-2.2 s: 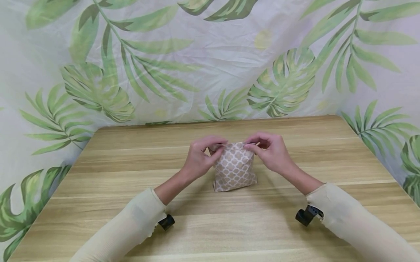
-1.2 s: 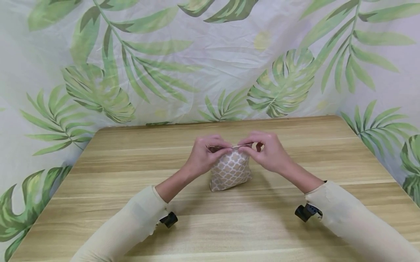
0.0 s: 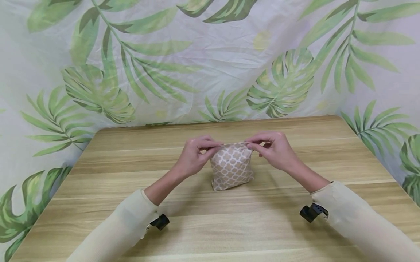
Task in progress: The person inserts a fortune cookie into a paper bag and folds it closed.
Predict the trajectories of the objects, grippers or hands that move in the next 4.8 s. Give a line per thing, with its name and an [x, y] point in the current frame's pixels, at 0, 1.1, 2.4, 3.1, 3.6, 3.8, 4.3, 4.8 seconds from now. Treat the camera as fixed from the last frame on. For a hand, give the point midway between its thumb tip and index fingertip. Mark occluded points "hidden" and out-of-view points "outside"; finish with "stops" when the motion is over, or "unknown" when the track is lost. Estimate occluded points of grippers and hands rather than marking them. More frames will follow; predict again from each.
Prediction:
left hand: [214, 147] [232, 144] [213, 146] [210, 147] [215, 144] [222, 145] [230, 145] [223, 148]

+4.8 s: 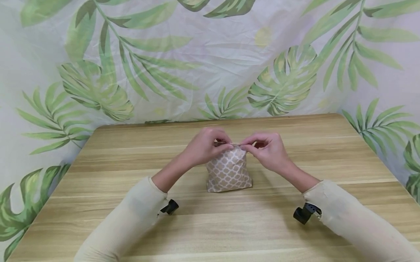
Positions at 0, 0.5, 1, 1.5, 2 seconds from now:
left hand: [224, 147] [213, 147] [209, 147] stops

